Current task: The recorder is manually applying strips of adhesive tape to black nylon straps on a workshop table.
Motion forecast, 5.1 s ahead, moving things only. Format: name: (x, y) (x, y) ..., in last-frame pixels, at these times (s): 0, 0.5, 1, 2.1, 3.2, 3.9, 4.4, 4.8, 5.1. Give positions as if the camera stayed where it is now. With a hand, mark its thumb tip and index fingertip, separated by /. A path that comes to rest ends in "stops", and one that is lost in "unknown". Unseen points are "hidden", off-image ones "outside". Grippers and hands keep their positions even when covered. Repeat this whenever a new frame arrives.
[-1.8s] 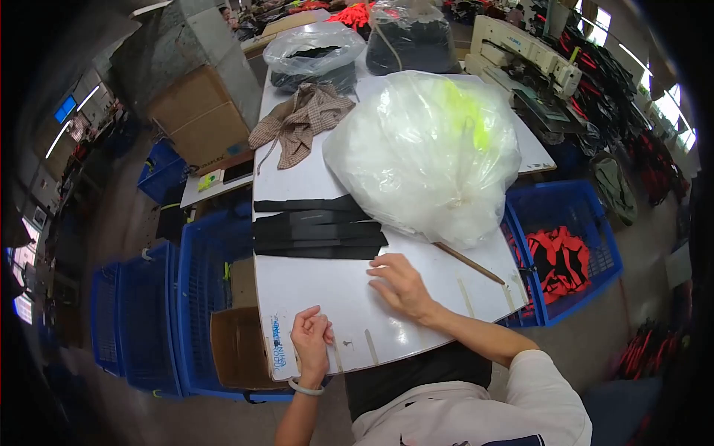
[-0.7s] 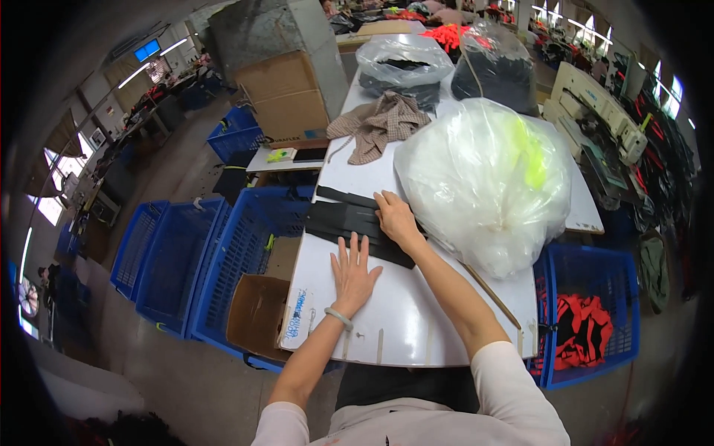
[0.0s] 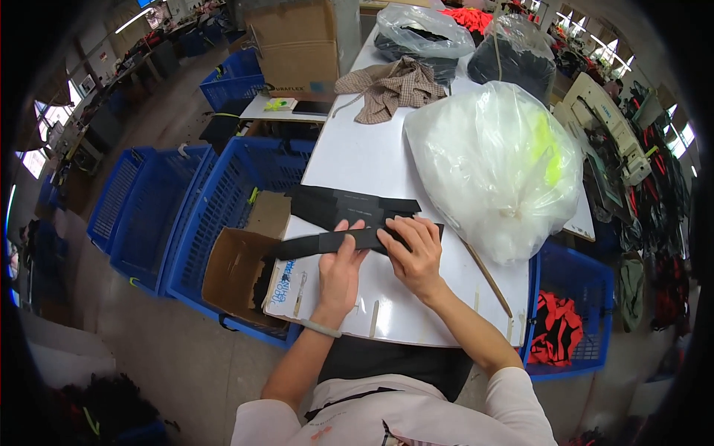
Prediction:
black nylon strap: (351, 239) (389, 263) (413, 267) (430, 268) (402, 262) (421, 281) (401, 285) (393, 289) (386, 286)
small translucent white strip: hidden hidden hidden hidden hidden (445, 289) (430, 284) (421, 295) (419, 299)
left hand: (355, 240)/(351, 222) (402, 266)/(417, 251) (416, 252)/(431, 251) (441, 262)/(448, 267) (401, 230)/(407, 261) (444, 285)/(447, 286) (433, 293)/(432, 285) (426, 295)/(429, 292) (386, 262)/(405, 279)
right hand: (391, 245)/(385, 232) (423, 300)/(425, 304) (434, 308)/(434, 315) (441, 308)/(442, 303) (488, 264)/(491, 259) (457, 314)/(458, 303) (442, 300)/(446, 291) (429, 313)/(437, 302) (422, 316)/(429, 304)

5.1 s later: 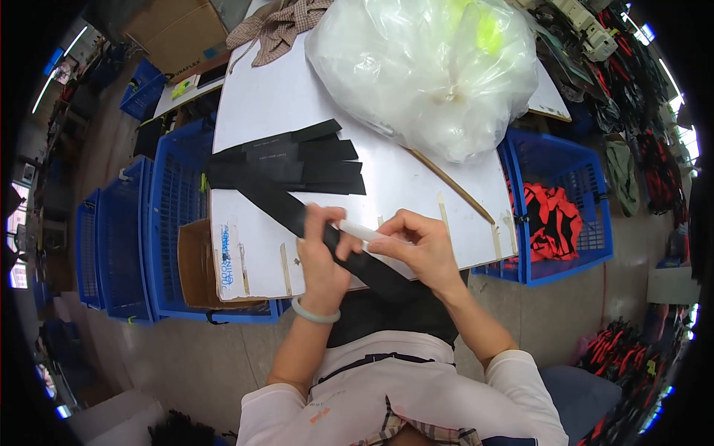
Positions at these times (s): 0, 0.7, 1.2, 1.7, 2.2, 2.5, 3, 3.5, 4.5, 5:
black nylon strap: (318, 230) (306, 229) (302, 227) (306, 224) (302, 224) (306, 225) (325, 236) (414, 242) (412, 248) (410, 249)
small translucent white strip: (363, 233) (354, 243) (347, 250) (338, 259) hidden hidden hidden hidden hidden hidden
left hand: (308, 203)/(339, 214) (282, 207)/(316, 222) (276, 202)/(309, 219) (283, 199)/(313, 220) (275, 202)/(304, 218) (289, 206)/(315, 227) (344, 232)/(381, 214) (418, 287)/(431, 249) unknown
right hand: (372, 253)/(378, 236) (355, 263)/(373, 257) (356, 261)/(360, 252) (347, 268)/(345, 250) (344, 292)/(334, 257) (350, 290)/(346, 261) (385, 255)/(389, 230) (454, 258)/(450, 245) (456, 263)/(455, 250) (458, 261)/(456, 248)

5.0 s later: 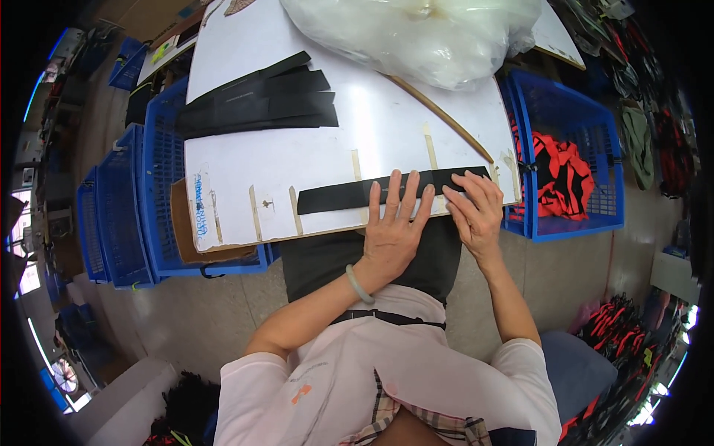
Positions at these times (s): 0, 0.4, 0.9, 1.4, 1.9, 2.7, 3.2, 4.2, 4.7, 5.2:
right hand: (452, 204)/(449, 189) (471, 192)/(470, 180) (469, 190)/(470, 181) (335, 201)/(334, 190) (320, 193)/(326, 186) (342, 176)/(335, 167) (333, 184)/(331, 172) (327, 193)/(329, 180) (316, 191)/(318, 188) (325, 197)/(333, 191)

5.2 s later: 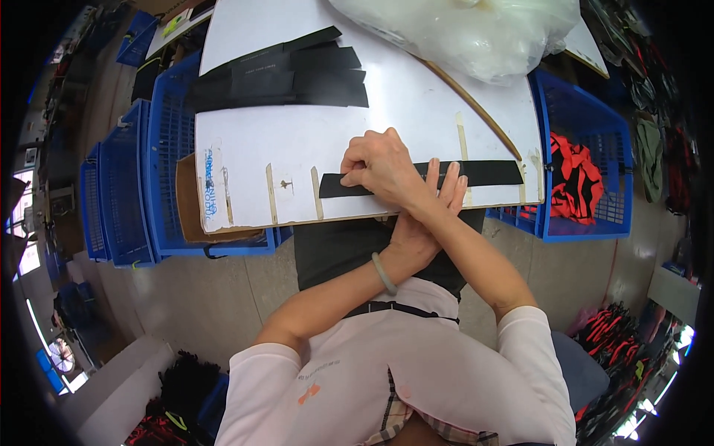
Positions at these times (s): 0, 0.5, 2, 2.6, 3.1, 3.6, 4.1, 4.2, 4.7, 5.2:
black nylon strap: (424, 176) (400, 178) (259, 152) stops
black nylon strap: hidden hidden (317, 120) (340, 122) (343, 111) (332, 143) (326, 142) (339, 138) (312, 142) (313, 144)
small translucent white strip: hidden hidden hidden hidden hidden hidden (485, 64) (406, 88) (359, 135) (373, 143)
left hand: (450, 213)/(461, 179) (435, 225)/(440, 186) (318, 113)/(332, 104) (316, 81)/(358, 103) (356, 82)/(368, 102) (309, 89)/(331, 124) (351, 118)/(353, 138) (365, 110)/(374, 116) (380, 149)/(377, 129) (361, 127)/(365, 143)
right hand: (345, 180)/(353, 174) (349, 144)/(348, 134) (371, 177)/(376, 185) (380, 157)/(381, 160) (379, 164)/(394, 146) (486, 47)/(486, 42) (472, 51)/(486, 52) (433, 83)/(439, 79) (385, 159)/(381, 150) (380, 162)/(389, 154)

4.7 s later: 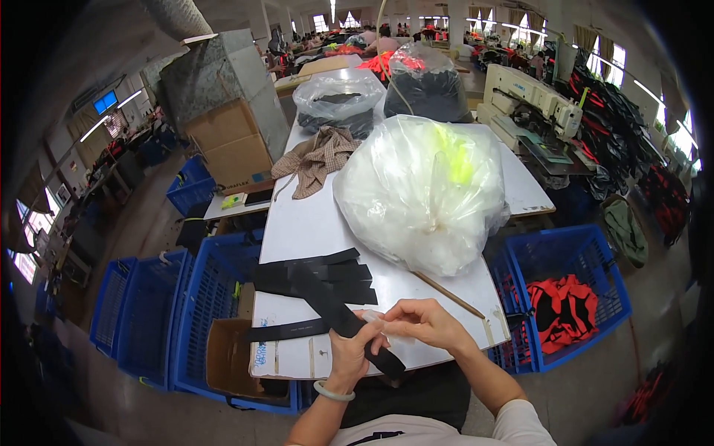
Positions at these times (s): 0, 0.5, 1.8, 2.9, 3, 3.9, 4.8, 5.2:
black nylon strap: (348, 323) (349, 324) (347, 332) (348, 331) (345, 331) (353, 328) (417, 350) (415, 352)
small translucent white strip: (374, 320) (381, 324) (385, 350) (376, 349) (365, 344) hidden hidden hidden
left hand: (385, 327)/(383, 317) (374, 316)/(377, 324) (305, 303)/(331, 315) (319, 303)/(340, 315) (311, 301)/(331, 313) (369, 327)/(394, 316) (423, 379)/(436, 349) (428, 377)/(441, 347)
right hand: (387, 331)/(385, 328) (385, 333)/(390, 330) (389, 360)/(402, 354) (374, 358)/(377, 348) (370, 367)/(372, 347) (403, 357)/(407, 352) (454, 366)/(457, 342) (453, 364)/(456, 343)

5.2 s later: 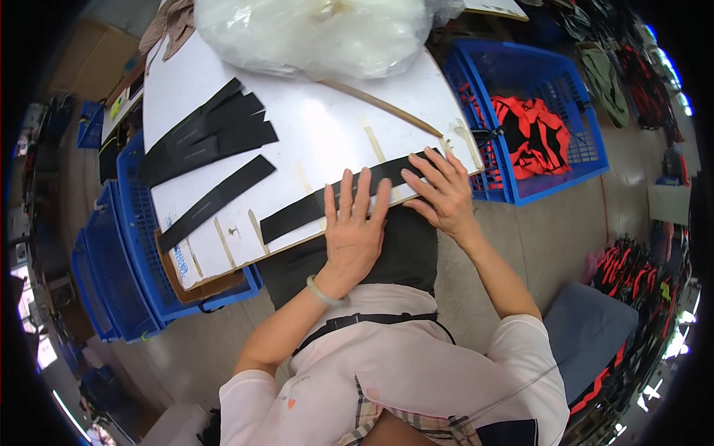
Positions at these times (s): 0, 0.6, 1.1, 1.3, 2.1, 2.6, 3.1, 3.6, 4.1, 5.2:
black nylon strap: (351, 194) (350, 194) (346, 195) (360, 191) (354, 191) (356, 193) (359, 194) (238, 220) (206, 204) (180, 216)
black nylon strap: hidden hidden hidden hidden hidden hidden hidden hidden (199, 156) (234, 176)
left hand: (378, 224)/(385, 184) (380, 213)/(389, 185) (379, 217)/(381, 188) (396, 212)/(403, 183) (376, 218)/(390, 187) (374, 217)/(387, 188) (391, 212)/(396, 185) (261, 222)/(249, 189) (225, 205)/(213, 185) (211, 153)/(237, 154)
right hand: (408, 204)/(406, 175) (411, 201)/(410, 174) (326, 212)/(315, 194) (309, 211)/(304, 197) (416, 149)/(426, 142) (438, 167)/(452, 170) (449, 165)/(466, 172) (401, 126)/(408, 131) (223, 142)/(217, 134) (294, 190)/(303, 186)

